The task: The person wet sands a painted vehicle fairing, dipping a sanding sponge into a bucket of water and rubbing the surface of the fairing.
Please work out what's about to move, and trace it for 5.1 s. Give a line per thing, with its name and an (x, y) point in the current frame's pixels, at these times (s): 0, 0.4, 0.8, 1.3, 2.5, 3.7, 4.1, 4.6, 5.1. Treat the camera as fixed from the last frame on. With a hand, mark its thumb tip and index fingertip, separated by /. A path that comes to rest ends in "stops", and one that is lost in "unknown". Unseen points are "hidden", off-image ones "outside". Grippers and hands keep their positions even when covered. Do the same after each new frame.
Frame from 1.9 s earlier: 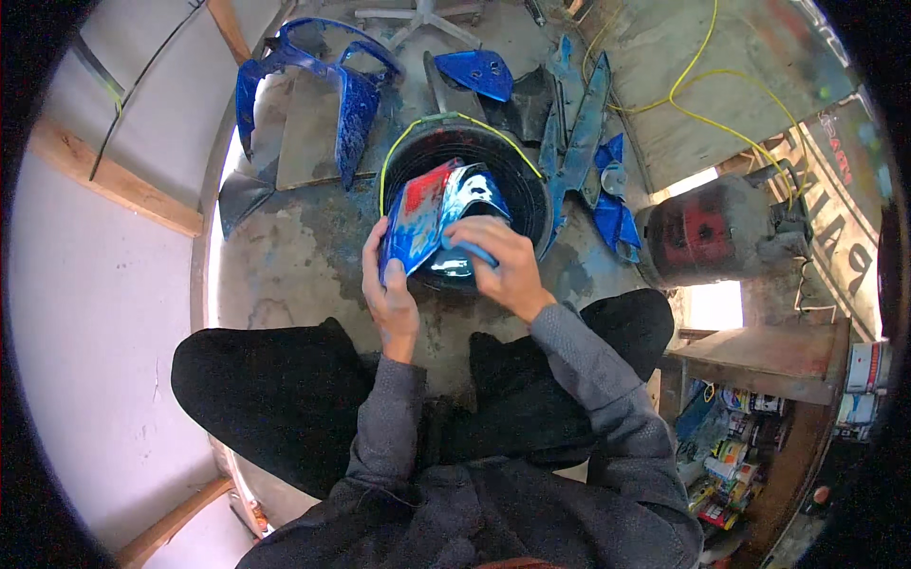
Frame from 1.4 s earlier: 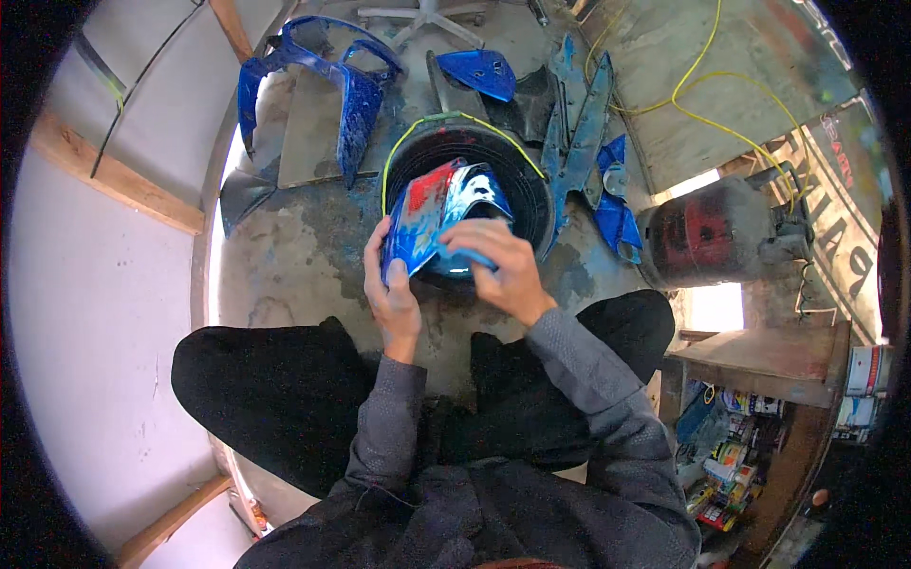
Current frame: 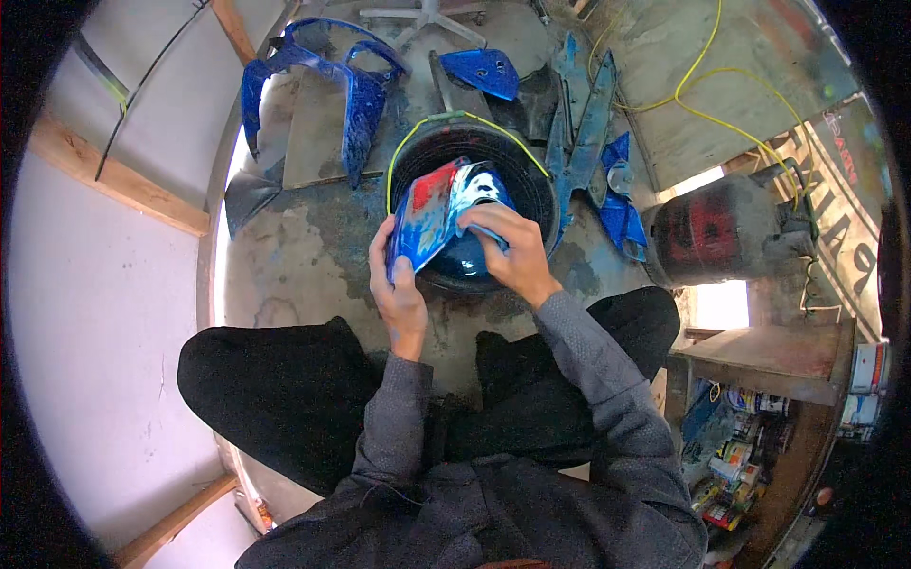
round maroon sanding sponge: (484, 232) (486, 226) (481, 232) (481, 223) (478, 255) (483, 235) (479, 250) (482, 239) (481, 241)
right hand: (479, 234)/(466, 221) (482, 226)/(467, 215) (472, 230)/(459, 217) (473, 217)/(463, 208) (471, 242)/(456, 232) (477, 230)/(465, 221) (470, 250)/(458, 240) (475, 238)/(464, 228) (476, 239)/(466, 232)

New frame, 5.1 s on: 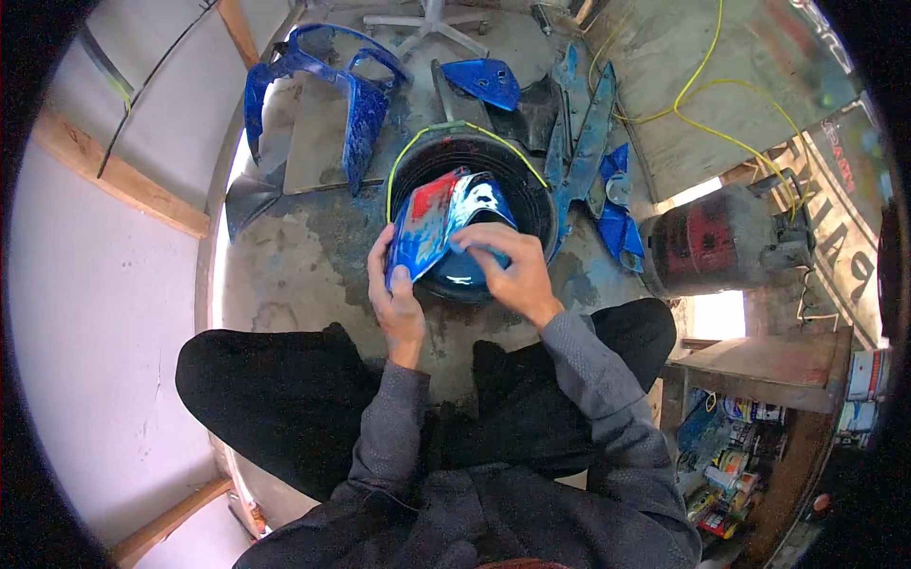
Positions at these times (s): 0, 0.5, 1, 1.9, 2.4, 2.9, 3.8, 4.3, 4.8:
round maroon sanding sponge: (481, 249) (479, 260) (487, 239) (484, 244) (477, 259) (480, 243) (475, 237) (467, 267) (473, 244)
right hand: (476, 247)/(467, 240) (465, 254)/(459, 248) (480, 231)/(472, 223) (477, 237)/(464, 230) (474, 249)/(458, 238) (478, 241)/(466, 233) (479, 243)/(464, 232) (470, 262)/(456, 254) (476, 242)/(465, 234)

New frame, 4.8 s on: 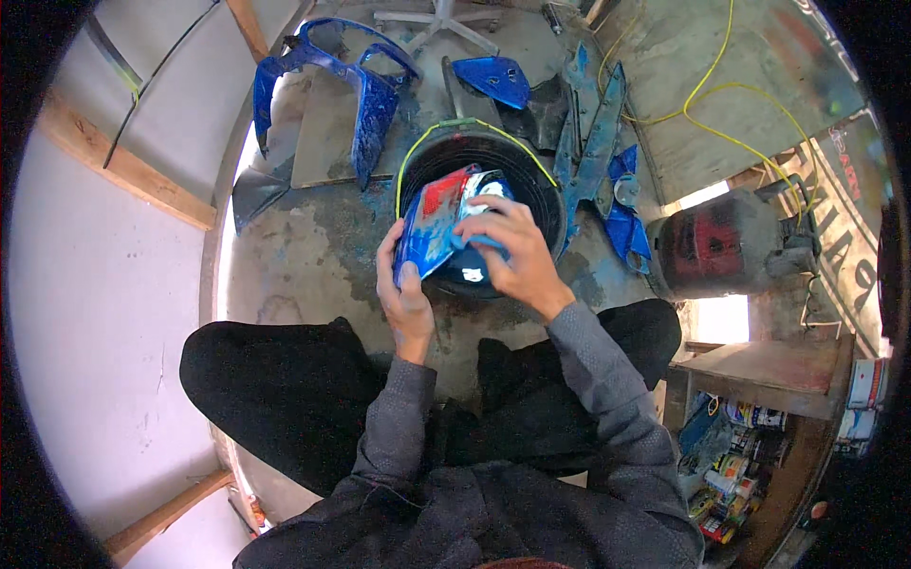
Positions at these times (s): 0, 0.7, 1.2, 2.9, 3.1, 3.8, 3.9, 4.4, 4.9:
round maroon sanding sponge: (481, 242) (474, 263) (483, 236) (465, 272) (481, 235) (468, 272) (487, 254) (461, 275) (485, 209)
right hand: (484, 241)/(474, 232) (471, 262)/(459, 259) (483, 239)/(467, 226) (466, 256)/(454, 250) (474, 242)/(463, 234) (467, 258)/(458, 254) (481, 248)/(472, 244) (454, 272)/(440, 265) (482, 209)/(470, 204)

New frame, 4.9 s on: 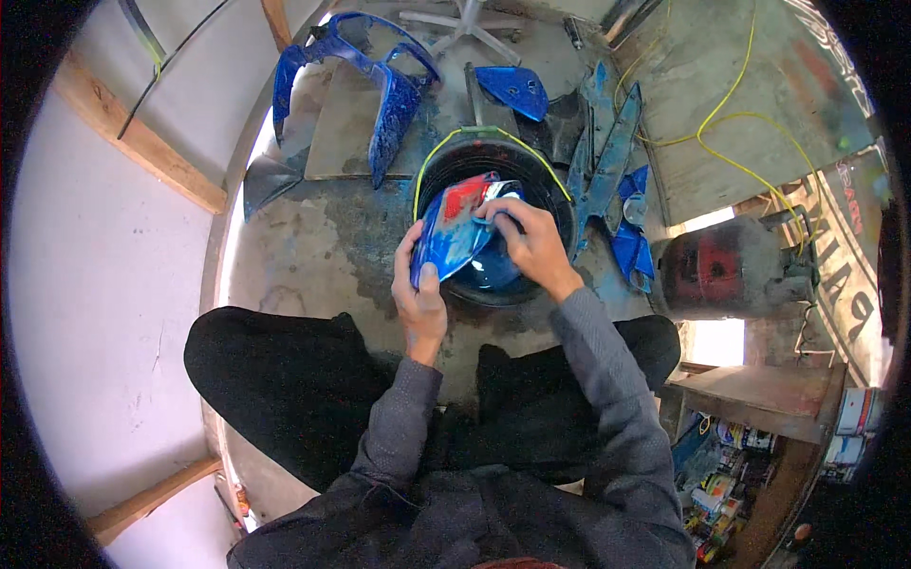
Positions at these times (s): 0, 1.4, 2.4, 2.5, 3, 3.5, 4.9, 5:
round maroon sanding sponge: (501, 219) (471, 267) (482, 244) (460, 285) (474, 261) (485, 229) (509, 257) (502, 267)
left hand: (429, 258)/(417, 223) (430, 267)/(419, 228) (421, 284)/(417, 228) (417, 280)/(411, 226) (416, 277)/(412, 228) (420, 275)/(416, 225) (414, 270)/(415, 226) (409, 269)/(411, 225)
right hand: (498, 219)/(487, 213) (464, 257)/(451, 252) (476, 248)/(469, 243) (457, 280)/(446, 277) (466, 256)/(461, 250) (479, 227)/(472, 220) (506, 254)/(503, 249) (498, 262)/(493, 258)

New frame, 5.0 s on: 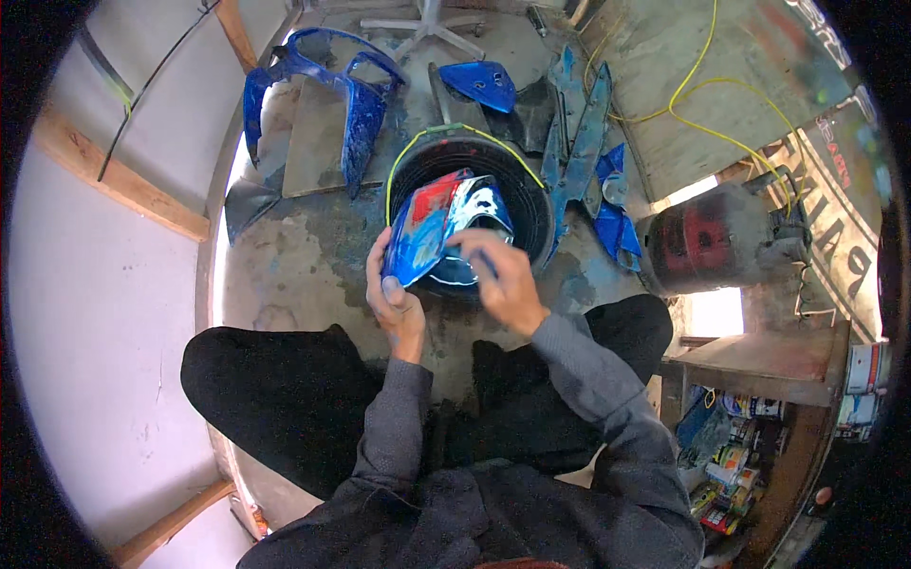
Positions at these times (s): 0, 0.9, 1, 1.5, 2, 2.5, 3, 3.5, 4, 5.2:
blue and red fairing: (443, 219) (444, 218) (443, 217) (437, 218) (437, 194) (437, 194) (447, 202) (445, 190) (431, 228) (460, 216)
round maroon sanding sponge: (480, 259) (467, 267) (462, 266) (450, 267) (441, 236) (465, 245) (393, 245) (388, 240) (375, 240) (442, 260)
left hand: (385, 271)/(387, 227) (387, 274)/(388, 227) (390, 275)/(388, 227) (388, 265)/(386, 224) (418, 253)/(391, 222) (447, 266)/(425, 236) (388, 251)/(381, 245) (384, 243)/(378, 230) (370, 245)/(368, 233) (454, 257)/(446, 243)
right hand: (475, 255)/(469, 251) (469, 254)/(457, 249) (464, 257)/(448, 248) (447, 261)/(431, 254) (442, 215)/(432, 195) (473, 231)/(467, 213) (483, 232)/(494, 226) (483, 198)/(485, 171) (442, 230)/(411, 190) (460, 229)/(468, 233)

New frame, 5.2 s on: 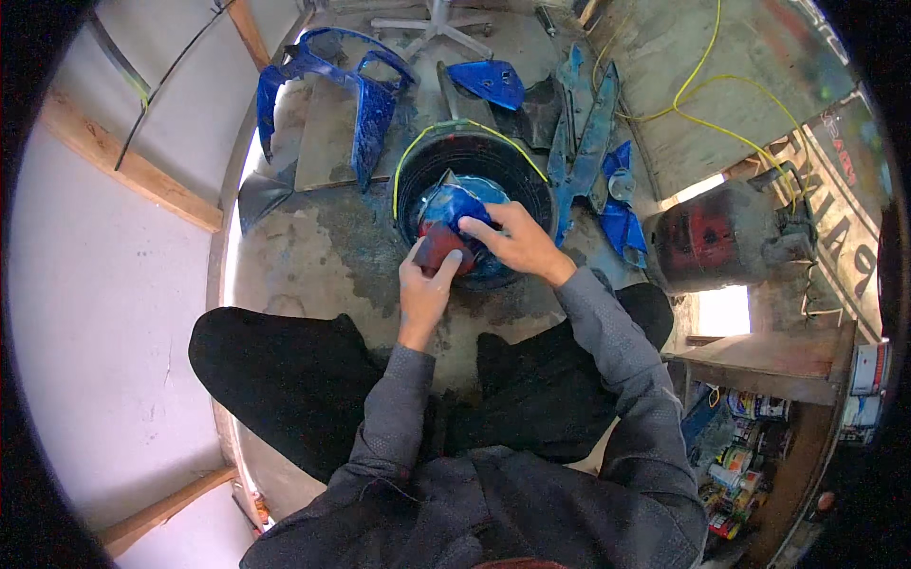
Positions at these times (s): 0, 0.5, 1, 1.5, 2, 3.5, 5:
blue and red fairing: (461, 208) (480, 200) (442, 211) (428, 219) (433, 221) (398, 223) (393, 219)
round maroon sanding sponge: (444, 250) (417, 240) (373, 240) (365, 241) (371, 242) (305, 259) (322, 255)
left hand: (455, 247)/(448, 234) (430, 243)/(407, 223) (385, 237)/(362, 227) (377, 238)/(352, 227) (387, 231)/(378, 215) (309, 251)/(291, 250) (350, 251)/(342, 226)
right hand: (460, 219)/(469, 224) (499, 122)/(488, 141) (385, 126)/(402, 141) (401, 265)/(426, 164) (435, 259)/(420, 177) (411, 250)/(375, 185) (389, 249)/(381, 180)

